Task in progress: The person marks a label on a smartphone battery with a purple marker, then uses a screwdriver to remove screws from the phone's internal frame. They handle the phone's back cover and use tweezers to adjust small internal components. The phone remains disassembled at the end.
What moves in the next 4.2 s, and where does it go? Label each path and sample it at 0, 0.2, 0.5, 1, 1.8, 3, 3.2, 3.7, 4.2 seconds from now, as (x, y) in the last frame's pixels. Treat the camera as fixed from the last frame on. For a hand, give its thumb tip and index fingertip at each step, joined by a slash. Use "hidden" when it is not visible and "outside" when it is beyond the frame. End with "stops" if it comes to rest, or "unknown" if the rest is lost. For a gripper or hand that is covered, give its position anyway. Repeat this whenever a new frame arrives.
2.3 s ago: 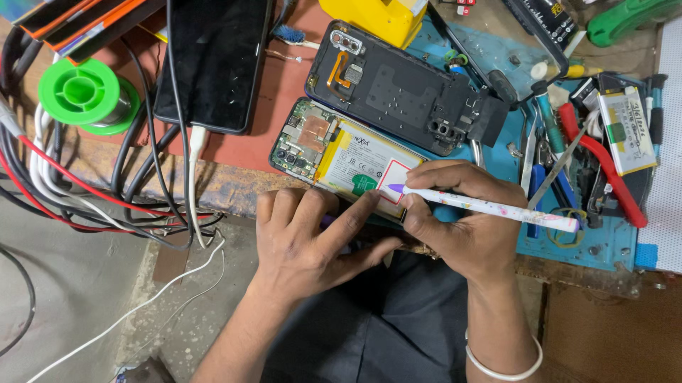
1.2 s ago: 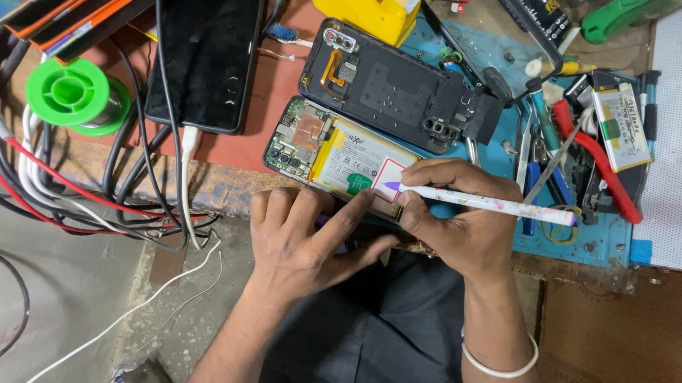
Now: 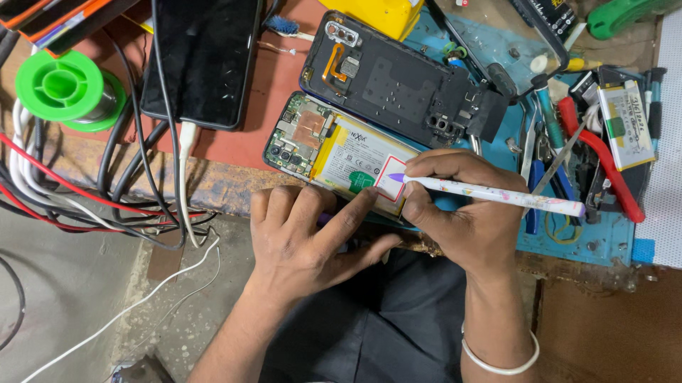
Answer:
white patterned marker with purple tip: (487, 194) (486, 194) (487, 193) (490, 190) (497, 196) (493, 195) (496, 195) stops

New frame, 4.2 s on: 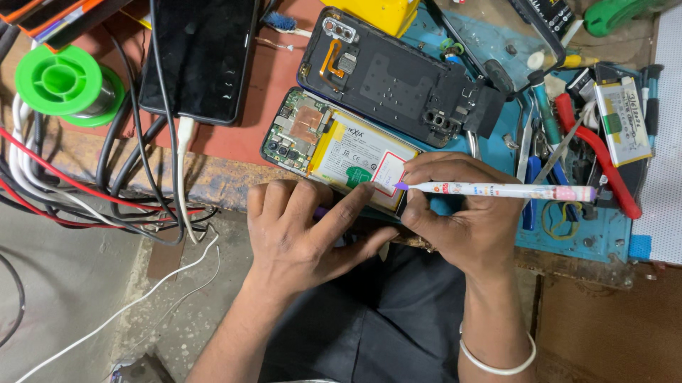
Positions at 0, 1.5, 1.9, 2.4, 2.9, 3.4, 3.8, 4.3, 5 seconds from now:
white patterned marker with purple tip: (494, 190) (504, 193) (414, 266) (438, 315) (579, 109) stops
purple marker cap: (320, 213) (315, 216) (324, 227) (354, 283) (636, 100) stops
opened smartphone with exposed battery: (344, 150) (341, 151) (348, 154) (348, 154) (348, 154) (349, 159) (345, 179) (321, 213) (349, 233)
left hand: (390, 230)/(368, 181) (390, 231)/(366, 175) (378, 248)/(313, 162) (390, 280)/(339, 240) (348, 267)/(332, 251) (344, 280)/(334, 263) (330, 247)/(334, 217) (321, 251)/(317, 203) (351, 250)/(336, 205)
right hand: (399, 196)/(414, 179) (410, 190)/(419, 173) (361, 245)/(369, 226) (367, 298)/(374, 275) (492, 186)/(557, 150) (371, 222)/(430, 154) (359, 246)/(429, 182) (455, 146)/(517, 107) (463, 110)/(494, 62)

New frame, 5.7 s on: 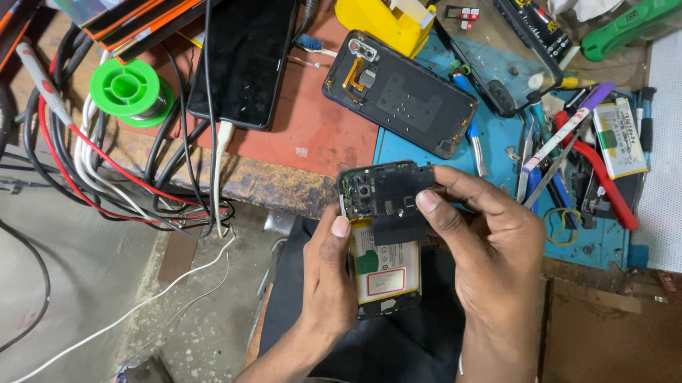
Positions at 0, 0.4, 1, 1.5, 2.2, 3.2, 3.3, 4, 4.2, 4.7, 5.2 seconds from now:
opened smartphone with exposed battery: (382, 240) (381, 244) (389, 255) (377, 260) (392, 232) (411, 186) (409, 187) (402, 186) (403, 185) (405, 186) (395, 186)
black internal frame cover plate: (390, 198) (385, 204) (391, 218) (377, 225) (367, 201) (381, 173) (378, 174) (372, 173) (373, 171) (375, 171) (364, 168)
teal precision screwdriver: (541, 121) (541, 121) (541, 121) (541, 121) (541, 121) (541, 121) (541, 121) (648, 97) (502, 109) (488, 116) (432, 119)
left hand: (335, 222)/(370, 212) (345, 219)/(367, 230) (348, 227)/(370, 243) (372, 235)/(375, 222) (366, 215)/(365, 196) (403, 221)/(374, 167) (403, 221)/(377, 167) (361, 232)/(373, 170) (364, 226)/(371, 168) (365, 224)/(366, 181) (376, 220)/(367, 181)
right hand: (426, 203)/(436, 172) (417, 206)/(435, 174) (418, 204)/(435, 168) (420, 218)/(416, 199) (381, 311)/(423, 250) (555, 138)/(581, 117) (555, 133)/(579, 114) (619, 95)/outside (475, 115)/(508, 102) (458, 125)/(492, 104) (408, 122)/(498, 72)

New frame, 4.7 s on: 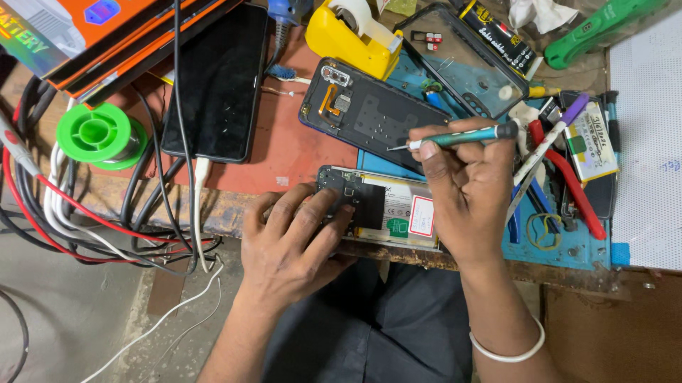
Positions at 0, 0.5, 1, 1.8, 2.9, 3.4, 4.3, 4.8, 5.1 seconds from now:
opened smartphone with exposed battery: (384, 209) (372, 211) (365, 213) (362, 213) (364, 215) (378, 210) stops
black internal frame cover plate: (353, 198) (342, 196) (340, 197) (340, 197) (334, 201) (348, 200) stops
teal precision screwdriver: (455, 138) (400, 146) (386, 151) (388, 155) (322, 160) (451, 94) (423, 158) (417, 164) (392, 192)
right hand: (427, 150)/(456, 128) (378, 153)/(458, 101) (362, 160)/(431, 113) (363, 173)/(437, 120) (319, 175)/(328, 108) (423, 121)/(504, 63) (399, 166)/(476, 109) (393, 176)/(464, 123) (372, 197)/(422, 157)

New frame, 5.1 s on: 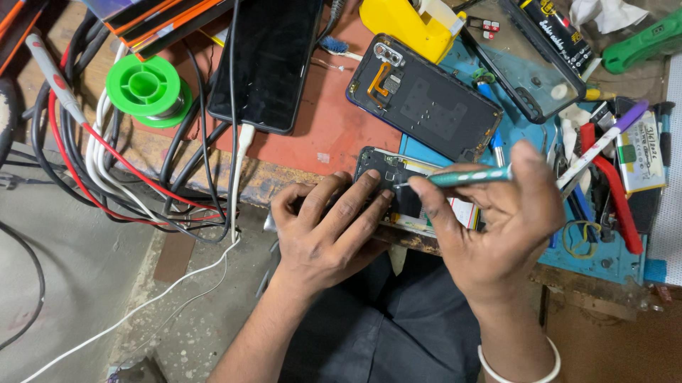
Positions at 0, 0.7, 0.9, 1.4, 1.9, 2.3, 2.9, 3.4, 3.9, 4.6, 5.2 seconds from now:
teal precision screwdriver: (458, 178) (439, 165) (438, 166) (436, 166) (446, 167) (459, 166) (492, 118) (474, 186) (471, 188) (435, 229) (427, 213)
left hand: (390, 233)/(388, 192) (390, 228)/(386, 189) (389, 230)/(386, 189) (386, 231)/(386, 191) (389, 232)/(386, 192) (388, 236)/(386, 192) (386, 233)/(385, 194) (392, 231)/(366, 208) (388, 232)/(366, 208) (389, 229)/(368, 208) (380, 234)/(377, 201)
right hand: (426, 182)/(514, 142) (409, 185)/(475, 115) (400, 178)/(469, 99) (406, 193)/(453, 114) (417, 181)/(474, 110) (429, 189)/(499, 117) (456, 122)/(542, 84) (447, 195)/(526, 147) (445, 199)/(521, 155) (413, 231)/(472, 197) (403, 242)/(461, 184)

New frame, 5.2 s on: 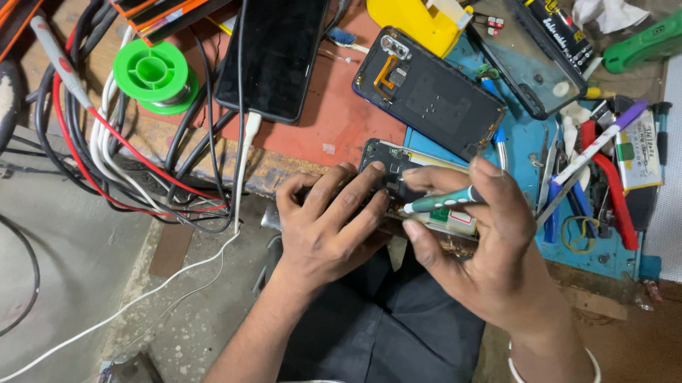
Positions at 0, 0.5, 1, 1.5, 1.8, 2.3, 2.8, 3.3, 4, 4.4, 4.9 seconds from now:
opened smartphone with exposed battery: (428, 187) (431, 186) (428, 188) (432, 187) (429, 188) (431, 188) (431, 189) (425, 186) (415, 190) stops
teal precision screwdriver: (438, 202) (445, 199) (434, 200) (448, 202) (510, 112) (514, 109) (514, 110) (446, 166) (441, 175) stops
left hand: (386, 226)/(384, 192) (388, 220)/(384, 192) (388, 221)/(382, 193) (386, 224)/(383, 191) (382, 231)/(381, 192) (383, 226)/(384, 194) (382, 228)/(383, 196) (388, 227)/(352, 196) (349, 221)/(364, 178) (349, 226)/(362, 181) (348, 224)/(360, 181)
right hand: (411, 232)/(476, 172) (414, 208)/(488, 148) (407, 224)/(463, 169) (419, 222)/(483, 167) (476, 120)/(568, 93) (477, 118)/(570, 88) (480, 113)/(575, 82) (425, 183)/(506, 126) (418, 188)/(495, 137) (415, 189)/(496, 142) (417, 189)/(498, 144)

